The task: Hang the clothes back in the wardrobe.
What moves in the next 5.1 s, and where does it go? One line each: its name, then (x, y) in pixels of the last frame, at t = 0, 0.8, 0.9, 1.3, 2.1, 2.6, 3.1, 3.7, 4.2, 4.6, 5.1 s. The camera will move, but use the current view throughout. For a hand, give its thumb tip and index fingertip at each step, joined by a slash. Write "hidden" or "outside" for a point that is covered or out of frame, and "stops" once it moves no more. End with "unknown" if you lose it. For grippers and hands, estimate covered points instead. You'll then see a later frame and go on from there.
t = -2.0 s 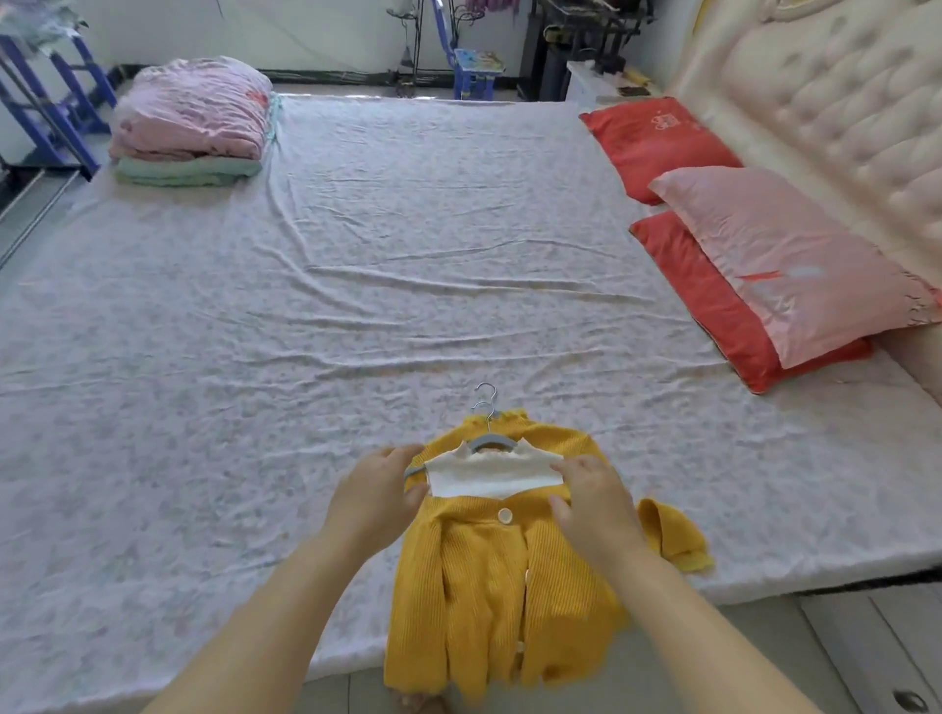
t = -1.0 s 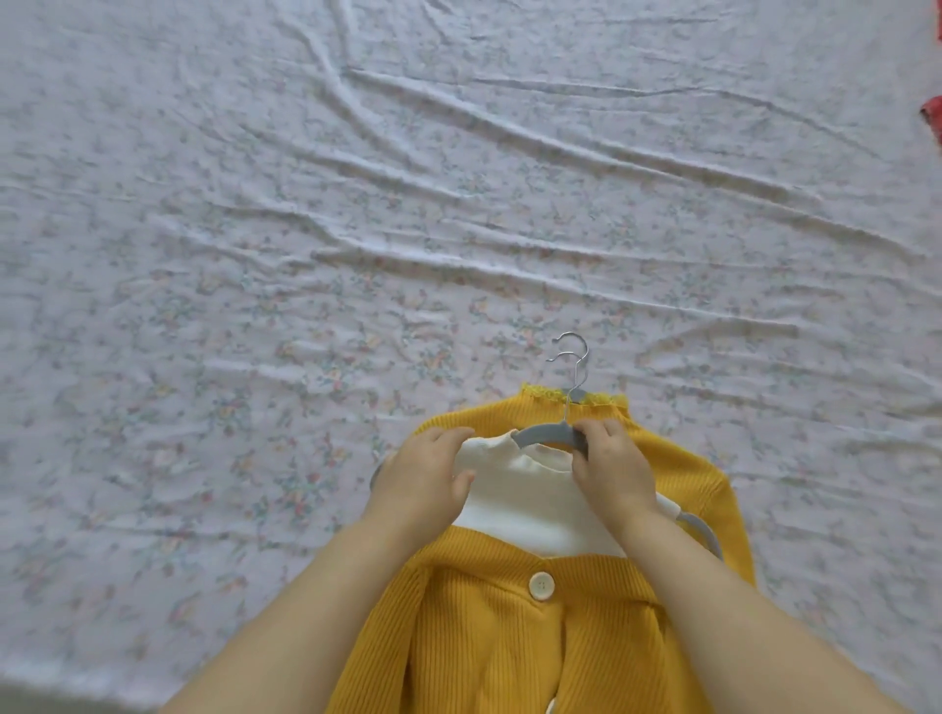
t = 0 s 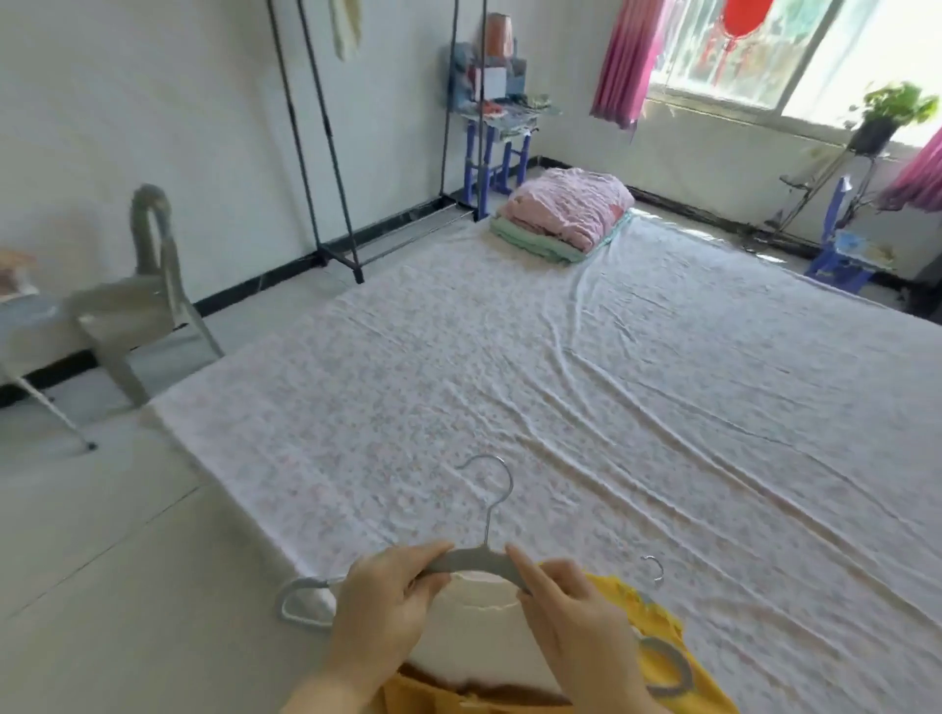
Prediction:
yellow and white buttoned top on hanger: (483, 670) outside outside outside hidden hidden hidden hidden hidden hidden hidden
left hand: (450, 582)/(454, 531) outside unknown
right hand: (530, 599)/(495, 555) outside unknown

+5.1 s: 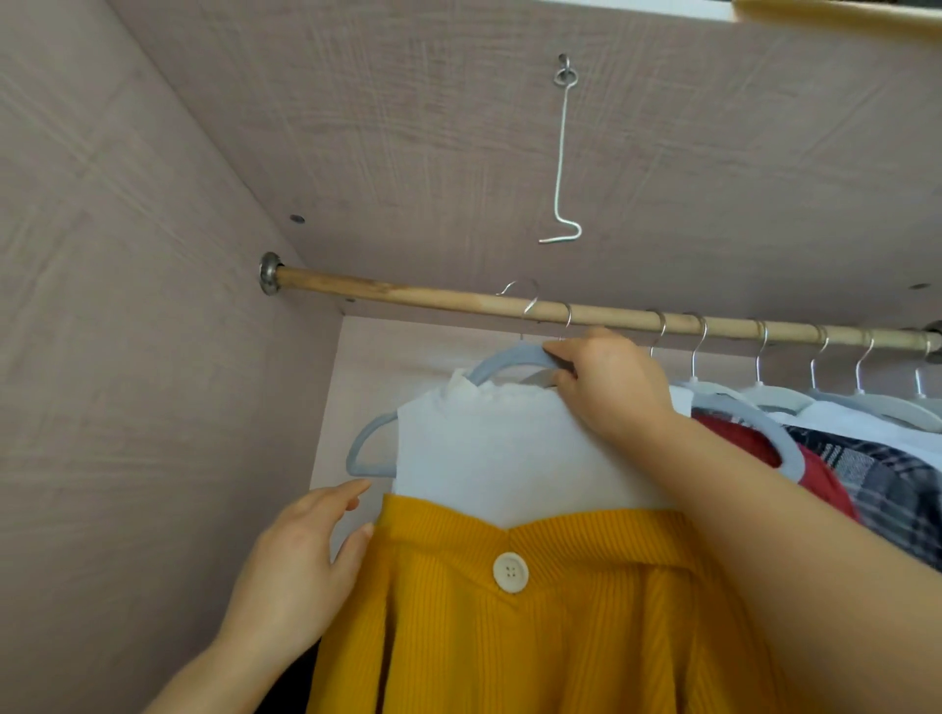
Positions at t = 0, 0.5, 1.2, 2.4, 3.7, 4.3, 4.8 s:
yellow and white buttoned top on hanger: (523, 589) (533, 586) (509, 619) hidden hidden hidden hidden
left hand: (369, 511)/(365, 456) (340, 531)/(342, 476) (341, 569)/(342, 510) unknown
right hand: (562, 363)/(552, 355) (564, 356)/(550, 336) (543, 404)/(541, 367) unknown

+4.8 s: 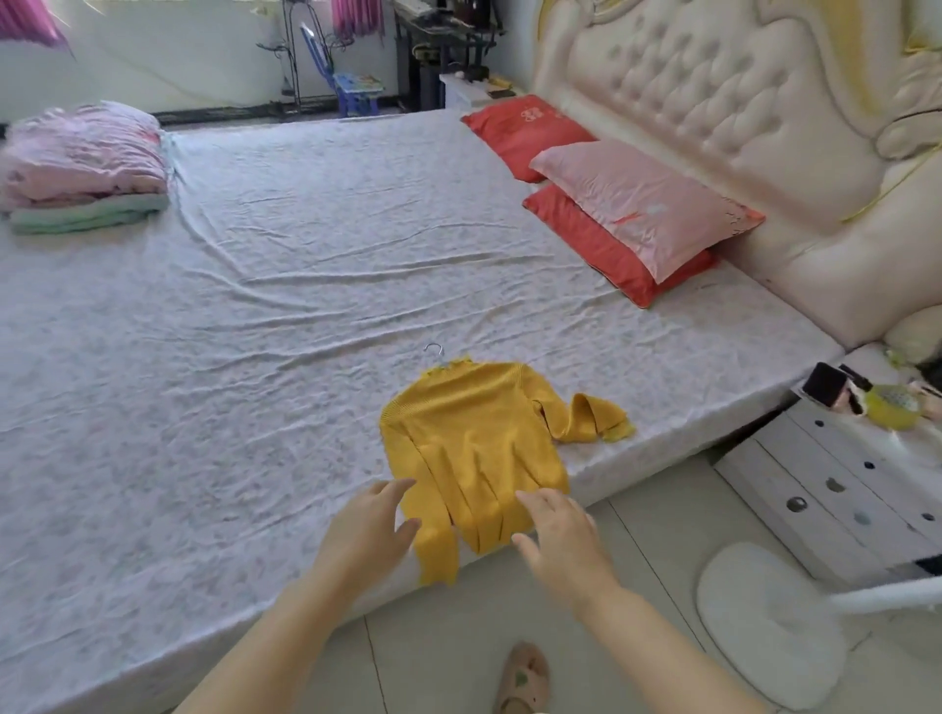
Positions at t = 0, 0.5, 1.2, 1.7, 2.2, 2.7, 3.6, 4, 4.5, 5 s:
yellow ribbed sweater on hanger: (478, 442) (478, 442) (471, 428) (470, 414) (451, 364) (368, 372) hidden hidden hidden hidden
left hand: (421, 503)/(417, 462) (443, 403)/(431, 381) (417, 376)/(406, 366) (415, 365)/(399, 356) (411, 328)/(404, 309) (277, 351)/(272, 331) unknown
right hand: (511, 521)/(514, 475) (509, 403)/(504, 382) (443, 354)/(445, 351) (446, 352)/(449, 346) (431, 302)/(433, 292) (336, 265)/(288, 240) unknown

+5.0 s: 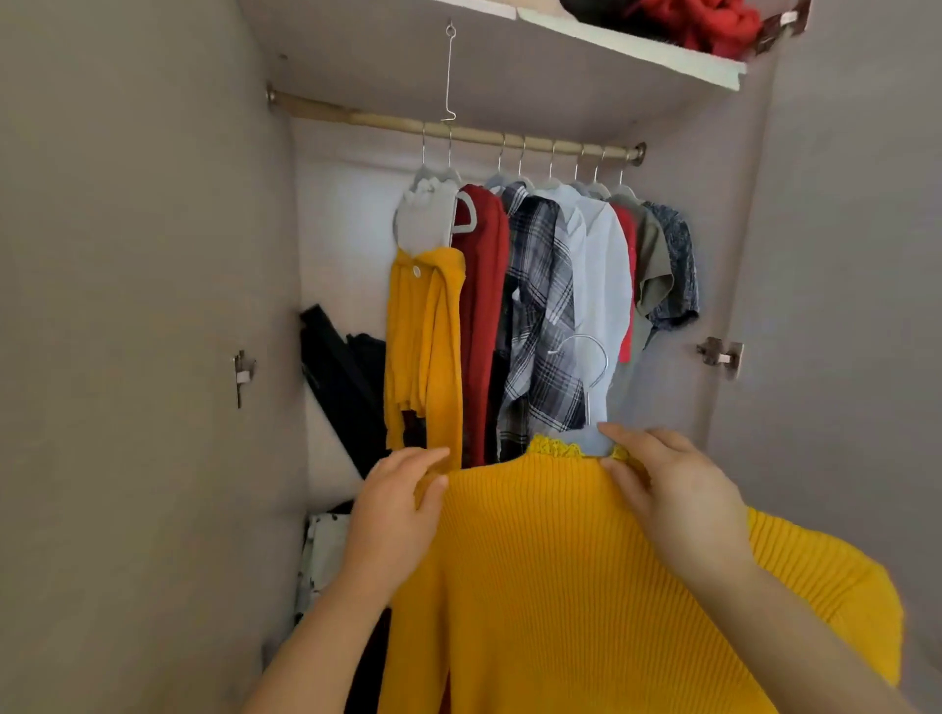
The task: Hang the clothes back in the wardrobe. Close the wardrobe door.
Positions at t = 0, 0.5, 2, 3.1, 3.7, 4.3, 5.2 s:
yellow ribbed sweater on hanger: (574, 604) (483, 394) (397, 259) (384, 328) stops
white wardrobe door with gold swirls: (118, 353) (118, 353) (118, 353) (118, 353) (118, 353) (118, 353) (233, 197)
left hand: (447, 468)/(453, 433) (374, 318)/(372, 296) (335, 211)/(330, 195) (352, 329)/(346, 308) (367, 421)/(352, 382) (97, 607)/(153, 465) (134, 462)/(163, 303)
right hand: (607, 460)/(596, 424) (473, 299)/(466, 280) (393, 168)/(387, 150) (387, 341)/(383, 317) (412, 425)/(408, 384) (357, 493)/(367, 403) (286, 309)/(298, 157)

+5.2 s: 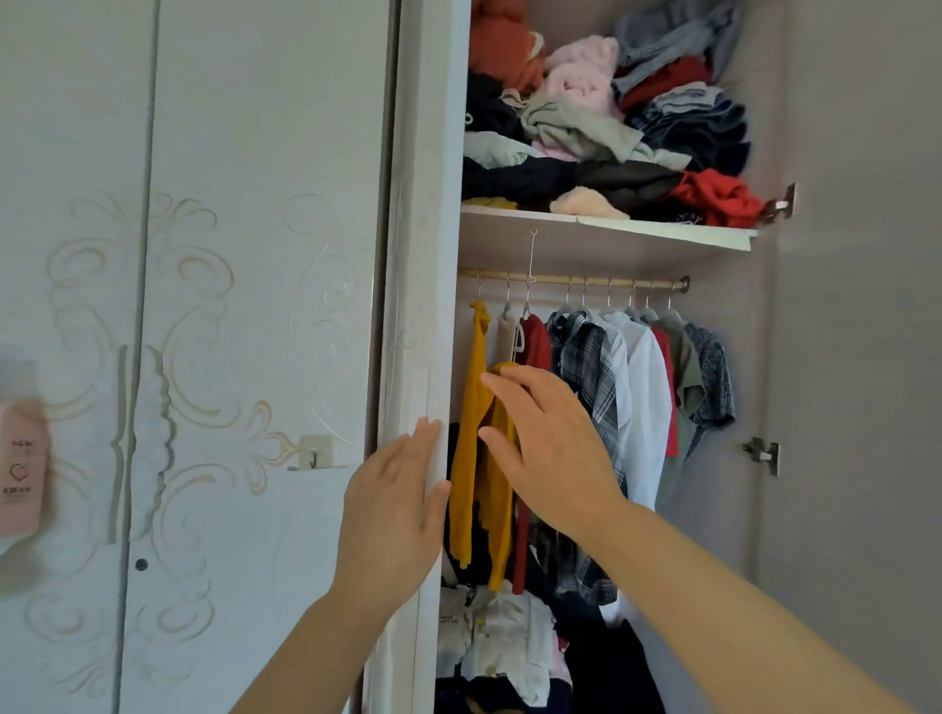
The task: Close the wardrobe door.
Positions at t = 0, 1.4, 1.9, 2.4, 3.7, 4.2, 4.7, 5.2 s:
white wardrobe door with gold swirls: (419, 353) (519, 355) (495, 353) (476, 355) hidden (515, 363) stops
white wardrobe door with gold swirls: (861, 353) (861, 353) (861, 353) (861, 353) (904, 346) (846, 401) (700, 378) (691, 368)
left hand: (447, 471)/(436, 420) (593, 452)/(579, 405) (574, 450)/(564, 413) (557, 452)/(552, 408) outside outside/(937, 372) (709, 366)/(698, 349) (610, 369)/(608, 351)
right hand: (484, 425)/(488, 374) (573, 368)/(565, 342) (569, 374)/(564, 340) (563, 382)/(559, 351) outside outside (705, 437)/(726, 398) (604, 415)/(618, 389)

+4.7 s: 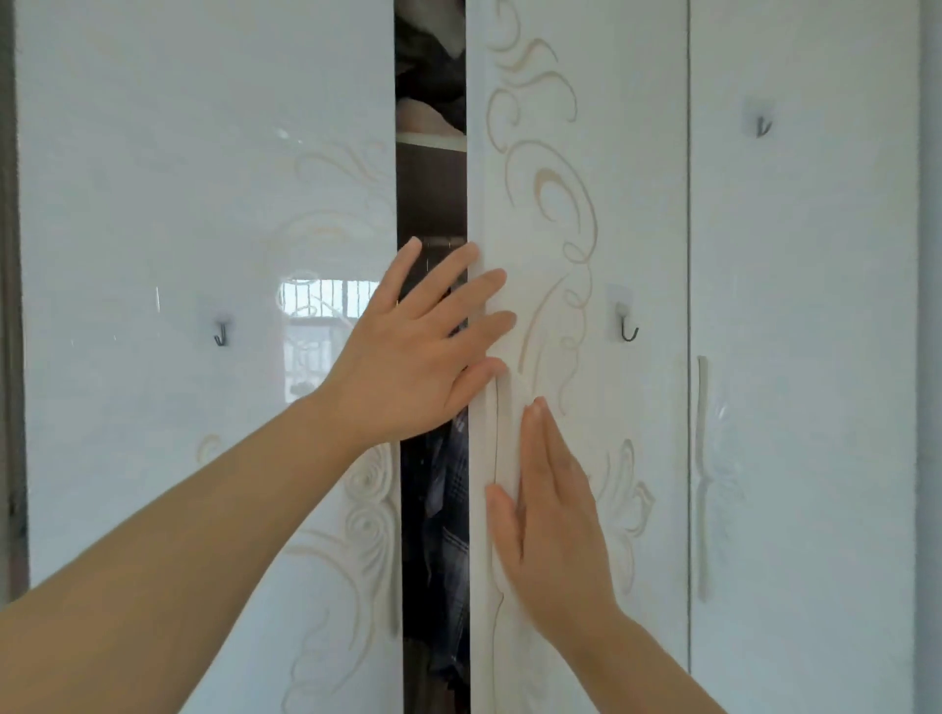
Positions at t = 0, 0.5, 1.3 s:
left hand: (498, 340)/(494, 311) (409, 357)/(414, 328) (395, 408)/(400, 371)
right hand: (491, 481)/(529, 401) (406, 431)/(429, 388) (402, 436)/(420, 387)

